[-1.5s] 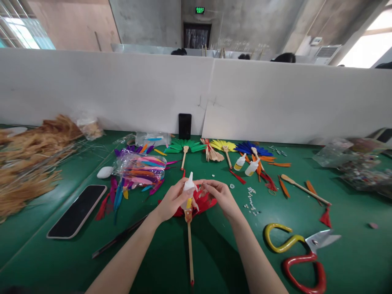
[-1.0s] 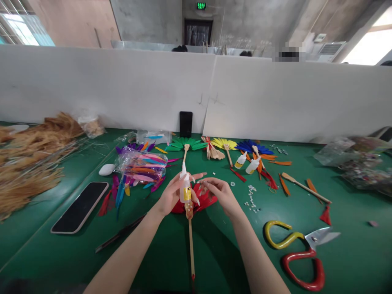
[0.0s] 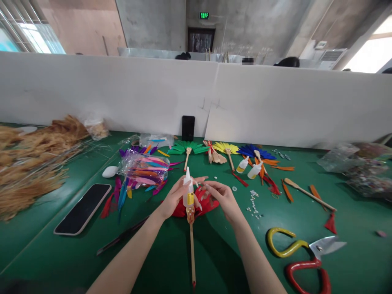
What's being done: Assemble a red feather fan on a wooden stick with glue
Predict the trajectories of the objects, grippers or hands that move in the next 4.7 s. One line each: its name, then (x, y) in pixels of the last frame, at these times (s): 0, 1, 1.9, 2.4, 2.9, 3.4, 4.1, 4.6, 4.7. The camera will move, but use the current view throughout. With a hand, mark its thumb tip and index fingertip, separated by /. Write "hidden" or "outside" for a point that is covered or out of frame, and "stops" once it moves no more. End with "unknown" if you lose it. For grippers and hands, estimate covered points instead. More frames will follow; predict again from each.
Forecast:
white glue bottle with yellow label: (188, 190) (205, 204) (205, 205) (205, 204) (171, 187) (164, 207) (154, 219) (145, 220) (148, 216)
left hand: (190, 184)/(196, 183) (204, 210)/(207, 205) (205, 211)/(205, 207) (204, 210)/(207, 203) (177, 186)/(177, 180) (169, 208)/(168, 202) (159, 217)/(159, 207) (153, 223)/(151, 214) (155, 220)/(153, 209)
right hand: (206, 185)/(201, 185) (207, 189)/(205, 189) (209, 188)/(205, 188) (211, 187)/(208, 189) (246, 239)/(241, 248) outside (244, 269)/(253, 292) (221, 253)/(216, 250) (220, 256)/(214, 256)

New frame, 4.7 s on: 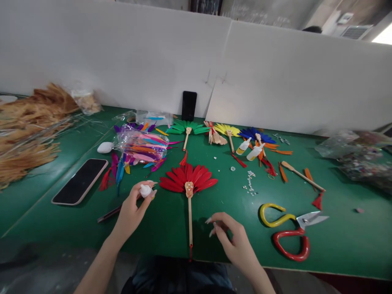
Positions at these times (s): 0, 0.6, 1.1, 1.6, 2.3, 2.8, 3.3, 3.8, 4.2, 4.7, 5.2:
red feather fan on wooden stick: (189, 188) (189, 188) (193, 187) (207, 193) (201, 198) (202, 199) (200, 199) (197, 199) (197, 198) (202, 191) (220, 176)
left hand: (153, 195)/(151, 185) (193, 221)/(182, 228) (192, 210)/(189, 221) (207, 221)/(207, 240) (200, 228)/(207, 245) (201, 229)/(208, 245) (199, 229)/(212, 231) (199, 228)/(212, 227) (199, 227)/(209, 223) (203, 219)/(210, 231) (194, 203)/(192, 214)
right hand: (216, 226)/(209, 226) (222, 224)/(215, 229) (223, 225)/(216, 228) (224, 210)/(208, 198) (195, 218)/(186, 216) (192, 212)/(184, 218) (186, 216)/(180, 216) (184, 210)/(178, 214) (183, 214)/(179, 215) (205, 221)/(187, 211) (219, 193)/(207, 205)

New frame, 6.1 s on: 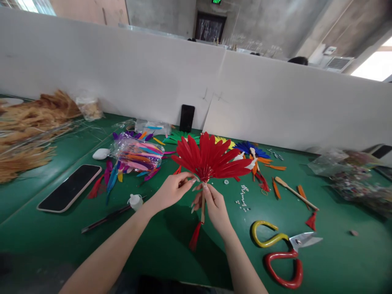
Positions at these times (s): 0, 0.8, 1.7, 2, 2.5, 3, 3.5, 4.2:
left hand: (195, 181)/(198, 182) (196, 184)/(199, 186) (193, 186)/(196, 189) (193, 187)/(195, 190) (192, 188)/(196, 188) (191, 189)/(195, 189) (191, 190)/(194, 189) (194, 187)/(198, 185)

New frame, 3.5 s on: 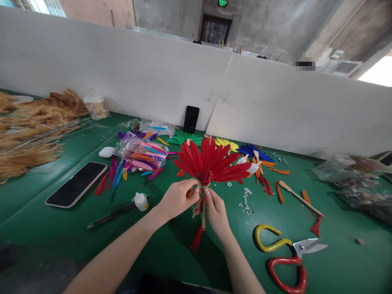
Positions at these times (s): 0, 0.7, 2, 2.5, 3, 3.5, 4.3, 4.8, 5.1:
red feather fan on wooden stick: (206, 176) (211, 175) (226, 171) (213, 174) (206, 176) (202, 180) (198, 178) (204, 185) (205, 186)
left hand: (195, 191)/(198, 190) (198, 188)/(202, 186) (200, 187)/(205, 187) (201, 191)/(213, 188) (203, 189)/(216, 191) (209, 196)/(217, 192) (206, 190)/(212, 199) (208, 200)/(209, 212) (210, 202)/(212, 212)
right hand: (205, 190)/(198, 195) (209, 189)/(201, 194) (216, 188)/(213, 188) (206, 193)/(204, 193) (198, 198)/(197, 198) (195, 200)/(194, 202) (269, 190)/(258, 188) (235, 141)/(226, 156) (230, 154)/(228, 163)

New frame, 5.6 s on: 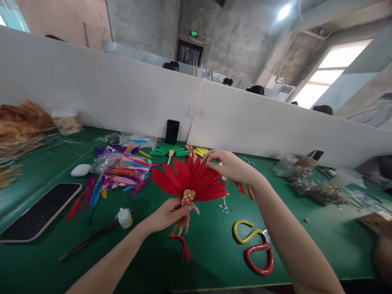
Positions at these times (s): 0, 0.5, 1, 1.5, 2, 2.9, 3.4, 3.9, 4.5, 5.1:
red feather fan on wooden stick: (189, 193) (189, 194) (188, 192) (180, 180) (183, 163) (192, 147) (187, 149) (188, 148) (172, 149) (164, 148)
left hand: (193, 207)/(196, 216) (193, 208)/(196, 217) (193, 206)/(197, 215) (187, 190)/(191, 201) (191, 168)/(199, 180) (179, 205)/(182, 211) (178, 207)/(182, 213) (173, 192)/(177, 195) (179, 166)/(182, 173) (172, 164)/(174, 168)
right hand: (205, 163)/(207, 171) (207, 161)/(207, 170) (205, 154)/(205, 162) (231, 165)/(223, 165) (187, 200)/(181, 207) (188, 159)/(187, 166) (182, 162)/(181, 169) (185, 166)/(183, 171) (179, 184)/(175, 180) (187, 159)/(192, 157)

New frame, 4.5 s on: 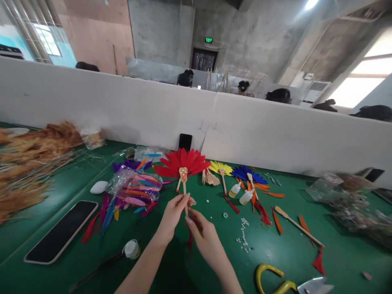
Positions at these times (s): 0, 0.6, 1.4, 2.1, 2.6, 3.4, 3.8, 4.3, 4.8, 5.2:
red feather fan on wooden stick: (183, 172) (176, 168) (175, 169) (175, 169) (175, 169) (202, 162) (206, 167) (203, 164) (204, 166) (210, 173)
bundle of wooden sticks with red tassels: (209, 176) (207, 168) (212, 168) (207, 170) (212, 178) (240, 232) (238, 235) (232, 233) (232, 234) (240, 238)
left hand: (190, 195)/(193, 202) (183, 187)/(185, 191) (182, 188)/(185, 191) (181, 189)/(185, 192) (181, 189)/(185, 192) (204, 178)/(207, 185) (209, 179)/(210, 187) (205, 174)/(207, 177) (206, 175)/(208, 181) (211, 188)/(213, 196)
right hand: (190, 217)/(186, 209) (200, 177)/(205, 174) (216, 174)/(218, 171) (206, 177)/(211, 173) (211, 174)/(212, 177) (237, 225)/(230, 225) (231, 232)/(225, 240) (225, 233)/(219, 245) (227, 236)/(219, 243) (236, 241)/(227, 245)

